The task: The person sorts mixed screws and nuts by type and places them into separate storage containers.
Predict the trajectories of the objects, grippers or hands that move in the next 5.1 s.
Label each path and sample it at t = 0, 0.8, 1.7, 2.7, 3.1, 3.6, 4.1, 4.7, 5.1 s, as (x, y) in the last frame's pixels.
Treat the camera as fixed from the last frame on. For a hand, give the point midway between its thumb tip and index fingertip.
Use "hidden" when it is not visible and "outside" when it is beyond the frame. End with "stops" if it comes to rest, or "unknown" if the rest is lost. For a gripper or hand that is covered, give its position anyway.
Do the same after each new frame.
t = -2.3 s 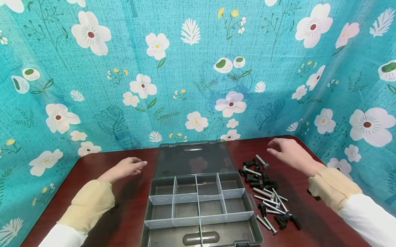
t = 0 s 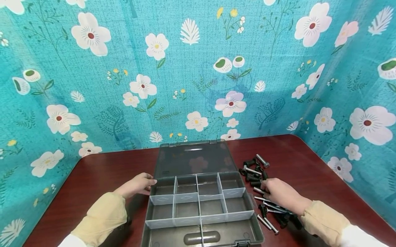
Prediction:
silver hex bolt: (260, 191) (253, 176) (231, 176) (230, 187) stops
right hand: (267, 195) (258, 179) (236, 179) (234, 179) (240, 174) (247, 163) (254, 159) (255, 166) (253, 168)

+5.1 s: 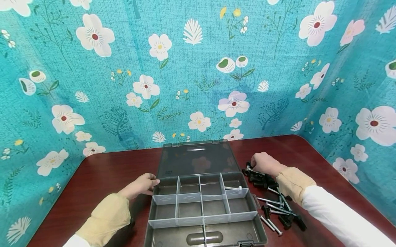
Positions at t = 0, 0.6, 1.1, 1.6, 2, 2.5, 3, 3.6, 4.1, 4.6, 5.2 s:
silver hex bolt: (255, 172) (253, 171) (253, 170) (251, 164) (248, 163) (240, 166) (233, 171) (232, 179) (231, 183) stops
right hand: (256, 169) (256, 171) (257, 170) (254, 166) (251, 166) (243, 169) (237, 174) (232, 181) (233, 180) (245, 171) (256, 162)

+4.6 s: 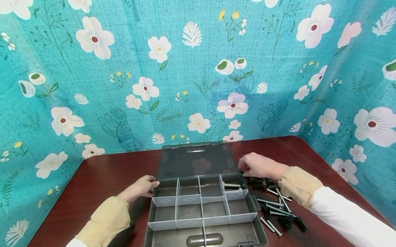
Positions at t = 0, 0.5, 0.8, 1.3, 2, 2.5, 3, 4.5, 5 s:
silver hex bolt: (265, 163) (265, 163) (265, 163) (265, 163) (263, 160) (263, 160) (264, 158) (239, 171) (232, 180)
right hand: (245, 172) (256, 163) (259, 156) (266, 158) (269, 163) (269, 164) (270, 161) (244, 173) (237, 182)

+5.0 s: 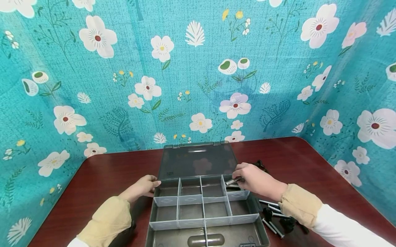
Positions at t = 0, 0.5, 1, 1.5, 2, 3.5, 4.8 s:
short black bolt: hidden hidden (258, 186) (258, 186) (259, 184) (259, 176) (220, 178)
right hand: (239, 183) (242, 181) (250, 176) (259, 180) (262, 185) (260, 178) (222, 181)

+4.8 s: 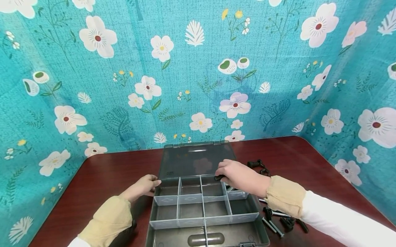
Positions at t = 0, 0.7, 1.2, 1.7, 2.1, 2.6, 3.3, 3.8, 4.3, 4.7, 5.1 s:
short black bolt: (220, 177) (213, 183) (214, 189) (215, 194) stops
right hand: (222, 180) (216, 185) (216, 182) (227, 172) (239, 164) (249, 163) (253, 165) stops

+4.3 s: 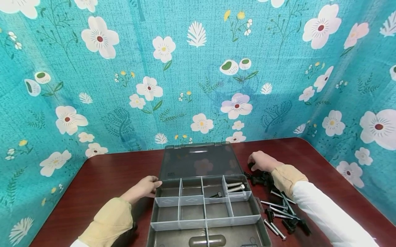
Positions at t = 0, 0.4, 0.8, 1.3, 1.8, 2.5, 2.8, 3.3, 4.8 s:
thick black hex bolt: (252, 165) (255, 163) (254, 164) (249, 170) (241, 176) (226, 176) (220, 177) (214, 181) (210, 192)
right hand: (254, 168) (255, 164) (255, 166) (250, 172) (241, 178) (227, 179) (221, 181) (214, 186) (239, 175)

